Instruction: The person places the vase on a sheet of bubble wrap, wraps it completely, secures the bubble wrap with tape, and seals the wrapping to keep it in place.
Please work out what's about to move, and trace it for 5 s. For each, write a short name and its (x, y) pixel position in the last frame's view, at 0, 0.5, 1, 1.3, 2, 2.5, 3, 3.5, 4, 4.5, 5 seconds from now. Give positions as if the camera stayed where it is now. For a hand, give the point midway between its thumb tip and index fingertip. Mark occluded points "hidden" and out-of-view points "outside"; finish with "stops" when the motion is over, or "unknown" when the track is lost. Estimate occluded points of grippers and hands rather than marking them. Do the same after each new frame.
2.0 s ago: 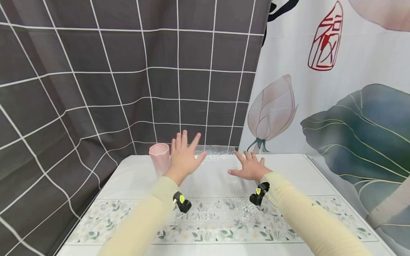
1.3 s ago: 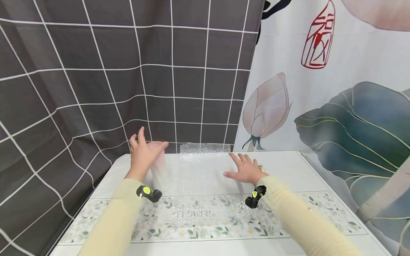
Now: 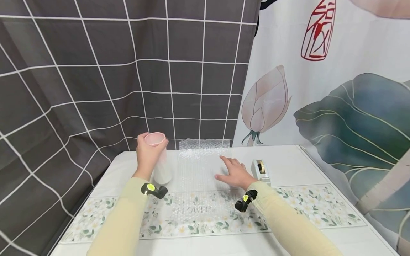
pink and white vase: (160, 159) (174, 151) (189, 153) (195, 156) (205, 160) (207, 162) (208, 160) (207, 154) (206, 154) stops
left hand: (159, 138) (174, 126) (191, 129) (199, 132) (209, 136) (211, 138) (207, 135) (197, 147) (210, 160) (211, 161) (206, 159)
right hand: (220, 166) (216, 164) (214, 160) (212, 157) (208, 151) (208, 154) (209, 154) (209, 148) (207, 150) (207, 149) (220, 135)

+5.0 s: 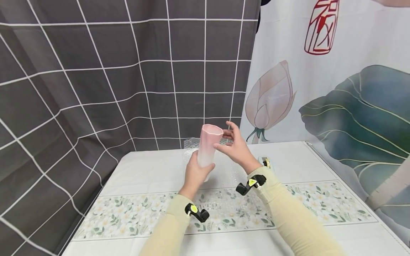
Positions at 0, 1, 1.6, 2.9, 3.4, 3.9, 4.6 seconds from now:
pink and white vase: (208, 150) (214, 159) (215, 167) (216, 178) stops
left hand: (210, 157) (209, 164) (209, 168) (211, 181) (214, 179) stops
right hand: (224, 133) (219, 153) (224, 168) (224, 179) (245, 179) (256, 194) (254, 202)

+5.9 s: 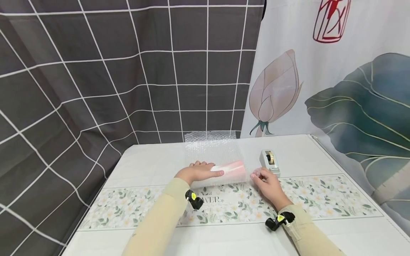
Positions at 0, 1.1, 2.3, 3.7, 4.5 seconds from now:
pink and white vase: (222, 173) (223, 174) (224, 174) (219, 180) (217, 180)
left hand: (221, 169) (226, 168) (224, 176) (223, 178) (214, 182)
right hand: (256, 178) (255, 175) (256, 165) (224, 181) (228, 183)

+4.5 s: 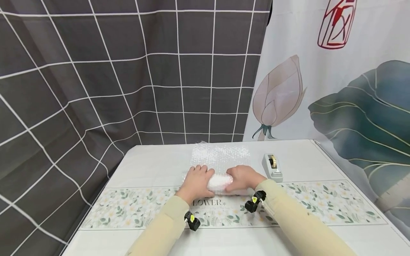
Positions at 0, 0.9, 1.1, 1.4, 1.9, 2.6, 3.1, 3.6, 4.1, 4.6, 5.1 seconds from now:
clear bubble wrap sheet: (219, 170) (218, 173) (217, 174) (217, 175) (219, 176) (220, 176) (220, 176) (218, 179) (218, 181) stops

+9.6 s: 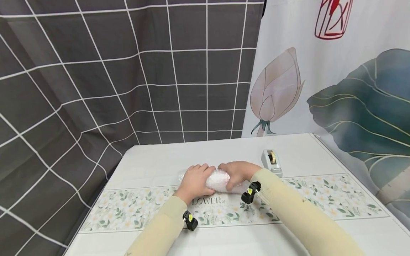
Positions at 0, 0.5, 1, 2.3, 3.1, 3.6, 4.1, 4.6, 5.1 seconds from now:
strip of clear tape: hidden hidden hidden hidden (274, 164) (278, 168) (277, 176) (242, 183) (227, 185)
right hand: (226, 182) (227, 181) (230, 184) (278, 169) (279, 168) (285, 174) (283, 183) (244, 188) (228, 191)

